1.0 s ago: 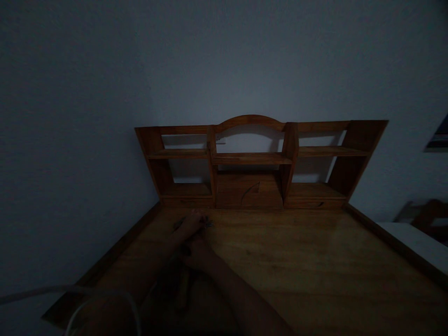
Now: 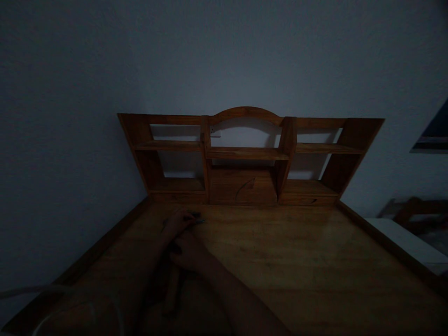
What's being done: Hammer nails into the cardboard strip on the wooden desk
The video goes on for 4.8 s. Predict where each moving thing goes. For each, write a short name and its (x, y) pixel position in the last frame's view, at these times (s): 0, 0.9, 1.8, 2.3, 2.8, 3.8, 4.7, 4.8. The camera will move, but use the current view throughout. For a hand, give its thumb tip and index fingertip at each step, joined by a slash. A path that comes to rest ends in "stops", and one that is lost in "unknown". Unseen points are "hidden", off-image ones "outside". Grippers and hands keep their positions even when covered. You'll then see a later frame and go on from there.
right hand: (170, 255)/(165, 242) (171, 255)/(165, 243) (172, 254)/(167, 246) (170, 250)/(168, 240) (192, 230)/(195, 217) (188, 236)/(194, 222) (189, 235)/(192, 225) (189, 234)/(195, 219)

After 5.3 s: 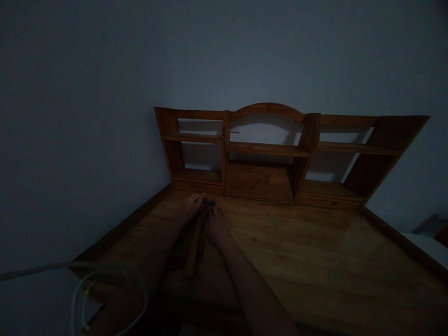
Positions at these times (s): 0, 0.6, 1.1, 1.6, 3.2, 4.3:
wooden-handled hammer: (196, 236) (196, 236) (196, 236) (196, 236) (196, 236) (173, 238)
cardboard strip with red bands: (184, 249) (184, 249) (184, 249) (184, 249) (184, 249) (177, 242)
right hand: (207, 219)/(208, 209) (205, 225)/(207, 213) (205, 228)/(209, 216) (202, 221)/(210, 210) (206, 219)/(212, 204) (195, 228)/(198, 228)

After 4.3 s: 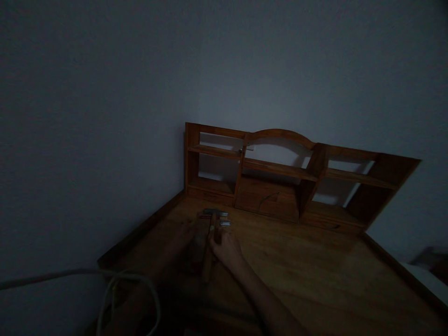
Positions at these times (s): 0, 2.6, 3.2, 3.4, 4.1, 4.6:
wooden-handled hammer: (210, 244) (333, 271) (338, 275) (336, 273) (331, 272) (331, 271)
cardboard strip with red bands: (202, 248) (285, 268) stops
metal nail: hidden (227, 221) (278, 231) (279, 229) (268, 227) (268, 227)
right hand: (214, 237)/(215, 237) (335, 280)/(325, 279) (335, 278)/(328, 280) (335, 278)/(326, 280) (332, 280)/(325, 277) (331, 279)/(324, 277)

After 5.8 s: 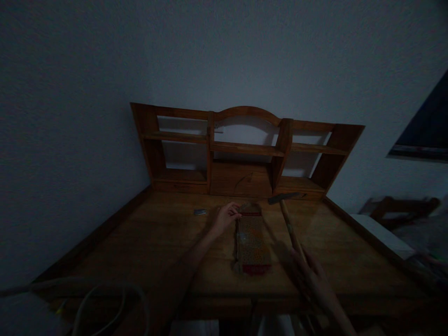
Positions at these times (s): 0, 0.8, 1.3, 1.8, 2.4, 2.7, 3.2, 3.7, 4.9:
wooden-handled hammer: (293, 238) (287, 241) (284, 244) (268, 243) (281, 243) (271, 244) (291, 244) (293, 240) (270, 236)
metal nail: (239, 214) (243, 216) (243, 216) (242, 215) (244, 215) (243, 217) (246, 218) (247, 222) (242, 223)
left hand: (242, 215)/(240, 208) (246, 217)/(244, 210) (245, 217)/(244, 210) (244, 217)/(244, 210) (245, 217)/(244, 210) (245, 218)/(243, 211) (247, 218)/(246, 217) (248, 222)/(246, 223) (247, 224)/(243, 223)
right hand: (295, 253)/(293, 248) (272, 270)/(281, 259) (268, 277)/(284, 269) (262, 280)/(273, 272) (272, 275)/(282, 269) (264, 277)/(272, 271) (284, 274)/(292, 263) (300, 268)/(298, 259) (274, 261)/(275, 253)

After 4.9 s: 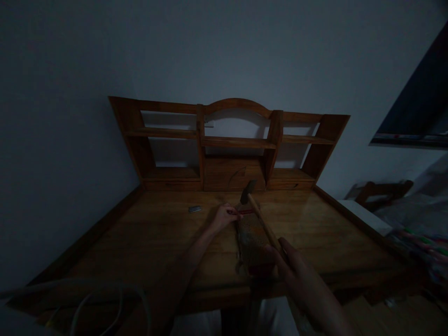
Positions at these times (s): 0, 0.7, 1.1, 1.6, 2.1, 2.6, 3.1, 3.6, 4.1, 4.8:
wooden-handled hammer: (266, 227) (262, 235) (268, 231) (261, 234) (287, 225) (294, 226) (302, 225) (296, 224) (295, 223) (292, 226)
metal nail: (238, 217) (239, 217) (240, 217) (237, 219) (223, 204) (190, 206) (196, 202) (231, 208) (240, 216) (241, 218)
left hand: (243, 217)/(239, 216) (243, 218)/(239, 217) (243, 218)/(240, 218) (243, 220)/(240, 220) (224, 205)/(223, 204) (193, 208)/(190, 207) (197, 201)/(192, 201) (233, 211)/(235, 205) (243, 217)/(240, 217) (244, 219)/(242, 220)
right hand: (271, 250)/(271, 243) (269, 255)/(270, 248) (274, 253)/(272, 248) (270, 256)/(270, 248) (290, 235)/(286, 234) (295, 230)/(292, 234) (301, 228)/(300, 239) (298, 229)/(294, 234) (295, 229)/(293, 237) (294, 232)/(289, 236)

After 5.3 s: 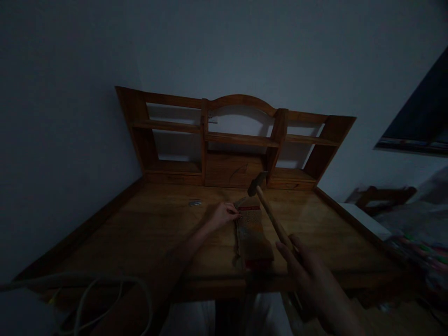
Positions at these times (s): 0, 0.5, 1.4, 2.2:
wooden-handled hammer: (275, 223) (272, 226) (260, 230) (261, 232)
right hand: (282, 248)/(283, 235) (280, 253)/(279, 242) (269, 256)/(267, 250) (268, 255)/(267, 247)

